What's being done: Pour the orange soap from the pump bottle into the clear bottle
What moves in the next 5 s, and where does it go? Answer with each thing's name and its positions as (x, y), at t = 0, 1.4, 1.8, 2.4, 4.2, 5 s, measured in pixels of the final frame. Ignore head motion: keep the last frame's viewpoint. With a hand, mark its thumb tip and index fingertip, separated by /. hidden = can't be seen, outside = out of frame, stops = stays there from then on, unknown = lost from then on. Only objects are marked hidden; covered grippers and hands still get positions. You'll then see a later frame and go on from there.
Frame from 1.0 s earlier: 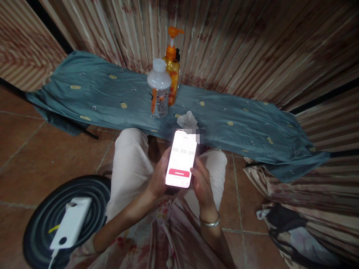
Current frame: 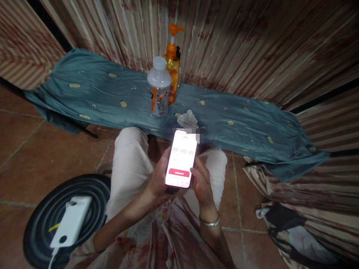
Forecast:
smartphone: (181, 159) (199, 139) (216, 139) (261, 140) hidden (288, 129)
left hand: (165, 155)/(176, 146) (190, 142)/(192, 132) (209, 144)/(208, 133) (209, 146)/(207, 140) (196, 150)/(193, 147) (166, 121)/(159, 111)
right hand: (191, 166)/(186, 156) (188, 161)/(208, 145) unknown

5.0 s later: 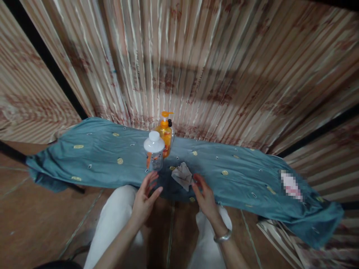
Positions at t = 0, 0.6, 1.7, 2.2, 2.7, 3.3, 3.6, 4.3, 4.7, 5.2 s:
orange soap bottle: (165, 138) (165, 138) (165, 138) (165, 137) (181, 145) (184, 165) (185, 167) (183, 169) (182, 166) (181, 165)
orange pump head with tube: (165, 118) (165, 118) (165, 118) (166, 121) (196, 120) (200, 146) (199, 145) (192, 141) stops
left hand: (161, 186)/(155, 173) (160, 151)/(140, 134) (153, 149)/(139, 134) (157, 159)/(144, 143) (170, 173)/(151, 145) (188, 178)/(181, 159) (188, 180)/(182, 161) (185, 178)/(180, 160) (185, 176)/(179, 159) (184, 175)/(178, 158)
right hand: (194, 183)/(193, 175) (180, 171)/(179, 164) (168, 135)/(173, 125) (163, 139)/(167, 128) (184, 139)/(192, 130) (189, 161)/(197, 147) (188, 154)/(191, 151) (188, 154)/(189, 146) (188, 153)/(187, 147) (188, 154)/(194, 146)

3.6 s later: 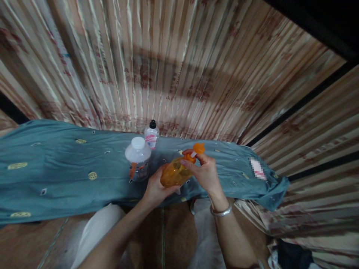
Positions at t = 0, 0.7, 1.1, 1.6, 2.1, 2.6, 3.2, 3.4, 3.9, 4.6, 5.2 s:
orange pump head with tube: (195, 153) (186, 149) (185, 150) (185, 148) (186, 148) (184, 148) (185, 147) stops
right hand: (180, 161)/(182, 157) (181, 162)/(180, 152) (181, 162)/(178, 153) (181, 162)/(185, 151) (180, 163)/(184, 151) (184, 159)/(185, 149) (182, 160)/(183, 150) (178, 160)/(182, 153) (180, 159)/(185, 153) (182, 160)/(183, 150) (177, 162)/(182, 150)

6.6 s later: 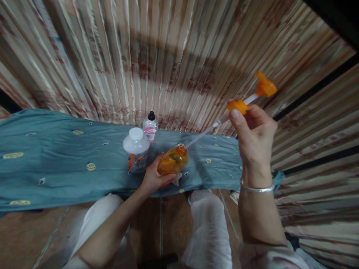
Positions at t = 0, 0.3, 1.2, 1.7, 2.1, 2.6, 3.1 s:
orange soap bottle: (172, 162) (172, 162) (169, 165) (170, 171) (169, 171) (168, 166) (180, 170)
orange pump head with tube: (251, 99) (258, 97) (194, 118) (166, 139) (166, 143) stops
left hand: (175, 174)/(167, 156) (175, 174)/(166, 156) (173, 173)/(164, 157) (173, 176)/(165, 159) (173, 177)/(164, 159) (172, 175)/(162, 157) (183, 185)/(174, 161)
right hand: (236, 112)/(233, 107) (236, 111)/(235, 107) (190, 122)/(192, 114) (168, 138)/(166, 138) (168, 141)/(166, 141) (175, 147)/(175, 141) (182, 182)/(182, 161)

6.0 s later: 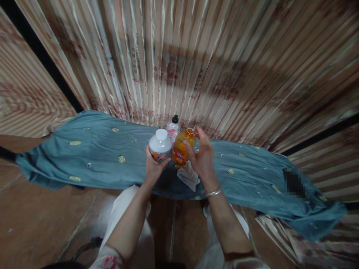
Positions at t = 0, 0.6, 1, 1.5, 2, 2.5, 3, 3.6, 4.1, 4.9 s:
right hand: (185, 142)/(194, 126) (152, 137)/(159, 135) (152, 137)/(159, 135) (154, 131)/(160, 129) (162, 137)/(159, 131) (162, 136)/(158, 130) (160, 137)/(159, 130) (158, 136)/(159, 130) (157, 135)/(160, 130) (163, 136)/(158, 131)

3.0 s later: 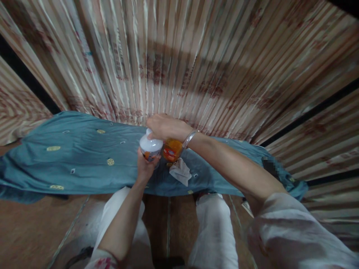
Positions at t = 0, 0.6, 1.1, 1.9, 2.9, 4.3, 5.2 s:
clear plastic bottle: (151, 148) (151, 148) (151, 148) (151, 148) (150, 147) (124, 159) (169, 178)
white bottle cap: (149, 132) (149, 132) (149, 131) (150, 132) (202, 137) (143, 168) (149, 167)
left hand: (161, 155)/(147, 145) (161, 155)/(146, 145) (162, 155)/(146, 145) (161, 155)/(146, 145) (160, 155)/(146, 148) (140, 168)/(126, 160) (179, 196)/(167, 183)
right hand: (151, 136)/(149, 130) (149, 136)/(149, 130) (147, 135)/(150, 129) (153, 136)/(148, 131) (203, 136)/(202, 135) (147, 165)/(148, 160) (164, 203)/(176, 170)

